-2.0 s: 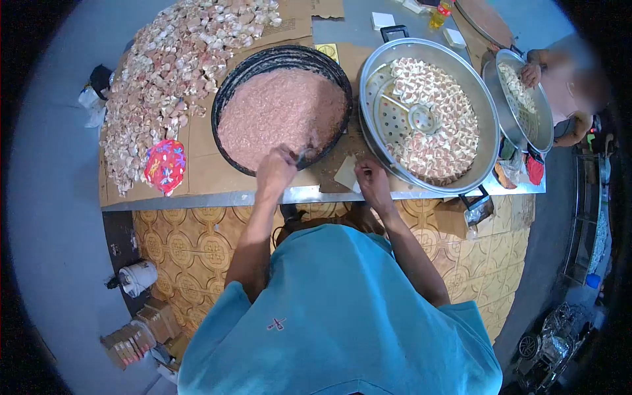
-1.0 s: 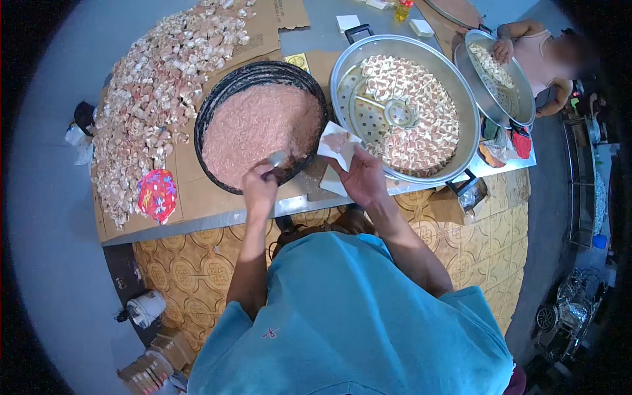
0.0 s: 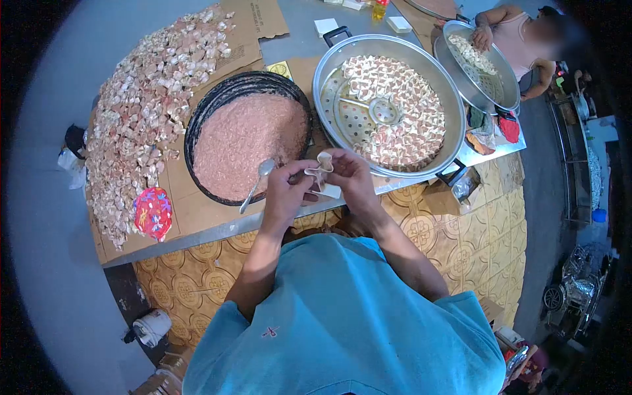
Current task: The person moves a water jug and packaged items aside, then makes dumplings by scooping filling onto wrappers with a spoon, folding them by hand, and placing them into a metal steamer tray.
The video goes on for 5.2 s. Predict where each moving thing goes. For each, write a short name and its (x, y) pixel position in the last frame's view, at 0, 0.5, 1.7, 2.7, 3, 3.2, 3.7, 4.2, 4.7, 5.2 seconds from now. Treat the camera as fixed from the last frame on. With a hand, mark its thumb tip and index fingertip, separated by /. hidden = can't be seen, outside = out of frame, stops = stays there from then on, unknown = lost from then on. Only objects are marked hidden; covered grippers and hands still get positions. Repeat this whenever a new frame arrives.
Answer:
metal spoon: (257, 185) (257, 185) (258, 179) (278, 174) (291, 179) (280, 180) (257, 185) stops
square dumpling wrapper: (319, 170) (346, 163) hidden hidden hidden hidden hidden hidden hidden hidden
square dumpling wrapper: (330, 191) (330, 191) (330, 191) (327, 178) (313, 175) (320, 161) (301, 167) (319, 168) (332, 166) (369, 148)
left hand: (312, 178)/(317, 164) (345, 174)/(350, 160) (245, 201)/(238, 199) (268, 182)/(271, 177) (280, 191)/(281, 183) (268, 193)/(268, 184) (292, 171)/(296, 171) (300, 172)/(303, 158) (325, 166)/(328, 156) (372, 148)/(380, 137)
right hand: (325, 174)/(323, 156) (355, 174)/(354, 162) (367, 170)/(367, 165) (341, 167)/(331, 167) (327, 165)/(310, 162) (335, 159)/(323, 152) (320, 169)/(307, 160) (324, 167)/(324, 150) (343, 164)/(337, 156) (402, 160)/(404, 153)

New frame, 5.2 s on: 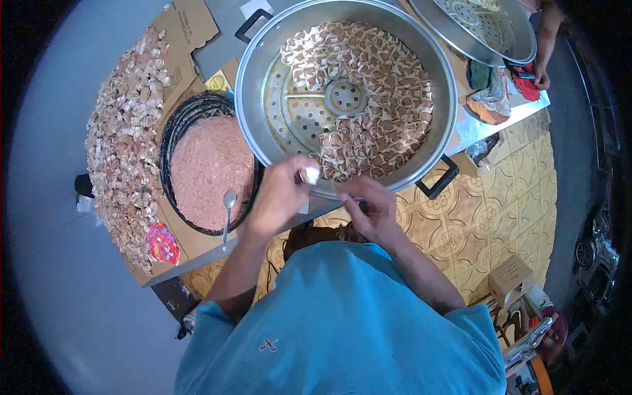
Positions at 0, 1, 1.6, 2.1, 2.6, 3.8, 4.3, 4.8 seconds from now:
metal spoon: (227, 216) (228, 212) (200, 235) (213, 240) (220, 231) (261, 218) (248, 220) (246, 217)
square dumpling wrapper: hidden (286, 199) (286, 199) (286, 200) (279, 210) (285, 202) (284, 204) (278, 203)
left hand: (306, 183)/(314, 165) (228, 238)/(223, 232) (200, 247)/(200, 248) (210, 248)/(207, 248) (214, 242)/(213, 240) (261, 225)/(268, 223) (251, 226)/(255, 223) (251, 225)/(256, 221)
right hand: (341, 197)/(342, 190) (267, 230)/(267, 225) (282, 209)/(285, 205) (287, 202)/(293, 199) (277, 207)/(281, 207) (292, 197)/(290, 198) (284, 197)/(284, 197) (282, 204)/(276, 201)

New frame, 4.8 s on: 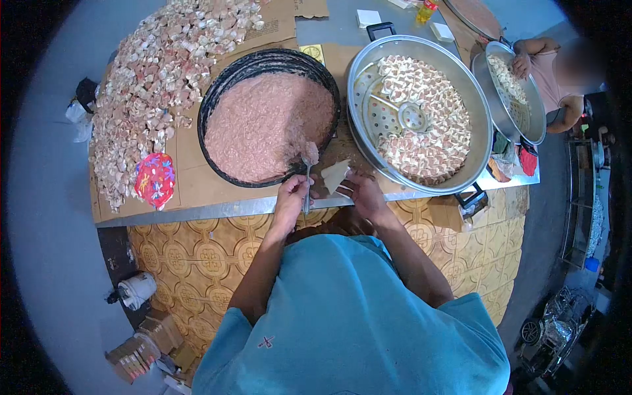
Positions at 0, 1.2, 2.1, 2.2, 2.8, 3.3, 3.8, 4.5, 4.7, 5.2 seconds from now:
metal spoon: (308, 172) (328, 174) (307, 172) (295, 171) (266, 168) stops
square dumpling wrapper: (336, 175) (363, 188) (337, 163) (343, 159) (322, 156) (342, 172) (360, 167) (366, 168) (383, 171) (399, 124)
left hand: (307, 182)/(313, 182) (328, 182)/(333, 187) (295, 184)/(296, 177) (284, 183)/(285, 176) (306, 163)/(314, 156) (342, 164)/(342, 152) (351, 174)/(358, 158) (376, 175)/(376, 164) (395, 183)/(398, 161) (400, 121)/(407, 118)
right hand: (349, 173)/(341, 170) (378, 190)/(374, 183) (358, 159)/(340, 149) (363, 160)/(347, 149) (344, 176)/(335, 143) (358, 171)/(354, 157) (372, 168)/(379, 150) (382, 178)/(382, 168) (401, 181)/(402, 172) (427, 176)/(431, 160)

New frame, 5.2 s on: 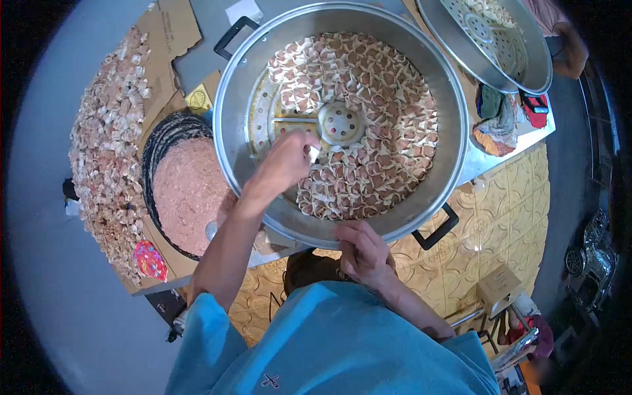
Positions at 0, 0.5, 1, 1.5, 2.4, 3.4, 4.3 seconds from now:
metal spoon: (211, 235) (211, 235) (212, 234) (213, 234) (210, 240) (233, 249) (215, 239)
square dumpling wrapper: hidden hidden (281, 226) (281, 226) (276, 227) (236, 256) (215, 275)
left hand: (304, 159)/(316, 146) (309, 170)/(325, 154) (189, 260)/(188, 254) (203, 269)/(190, 255) (193, 275)/(194, 270) (198, 304)/(196, 298) (199, 287)/(198, 275)
right hand: (345, 241)/(338, 231) (351, 232)/(347, 227) (313, 258)/(314, 257) (279, 249)/(282, 246) (282, 236)/(283, 234) (240, 255)/(225, 253) (214, 283)/(203, 271)

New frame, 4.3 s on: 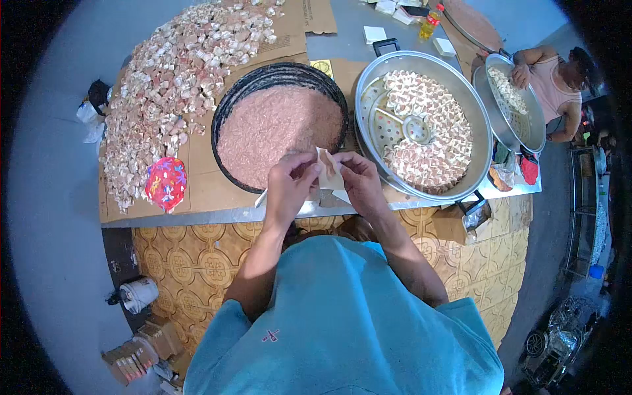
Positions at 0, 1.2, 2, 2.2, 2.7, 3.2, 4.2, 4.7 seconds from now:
metal spoon: (265, 193) (265, 193) (265, 193) (268, 187) (277, 171) (270, 182) (295, 174) (301, 174)
square dumpling wrapper: (329, 169) (381, 176) hidden hidden hidden hidden hidden hidden
square dumpling wrapper: (342, 196) (342, 196) (342, 196) (342, 196) (342, 196) (346, 187) (344, 187) (340, 182)
left hand: (317, 166)/(316, 159) (385, 189)/(390, 167) (381, 146)/(381, 146) (352, 127)/(352, 129) (270, 184)/(268, 172) (263, 192)/(264, 189) (289, 186)/(291, 187) (296, 182)/(300, 184)
right hand: (335, 169)/(327, 155) (393, 188)/(395, 173) (426, 174)/(432, 168) (435, 169)/(437, 167) (340, 193)/(344, 187) (351, 191)/(351, 188) (352, 183)/(354, 183) (347, 183)/(349, 184)

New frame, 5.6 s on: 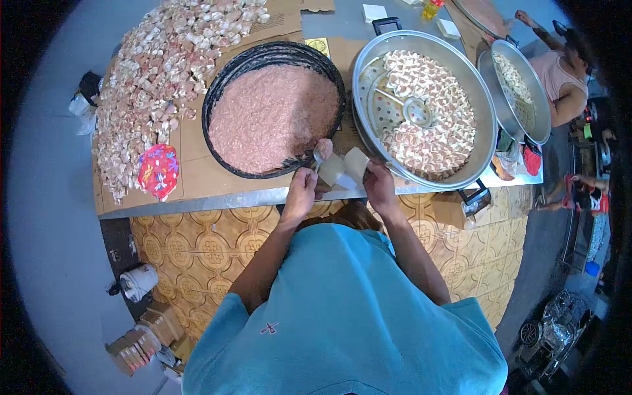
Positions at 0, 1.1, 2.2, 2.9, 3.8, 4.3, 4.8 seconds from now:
metal spoon: (317, 165) (269, 165) (269, 165) hidden (274, 156) (277, 164) (291, 161)
square dumpling wrapper: (355, 164) (325, 151) (339, 166) (379, 127) hidden hidden hidden
square dumpling wrapper: (332, 170) (332, 170) (332, 170) (332, 170) (332, 170) (327, 169) (344, 166)
left hand: (315, 172)/(316, 175) (317, 165)/(320, 157) (333, 164)/(341, 153) (381, 124)/(389, 121) (270, 174)/(263, 163) (267, 169)/(269, 163) (281, 166)/(282, 161)
right hand: (368, 164)/(360, 157) (339, 164)/(329, 144) (352, 165)/(347, 158) (414, 172)/(418, 164) (320, 170)/(326, 162) (321, 168)/(324, 167) (365, 157)/(347, 153)

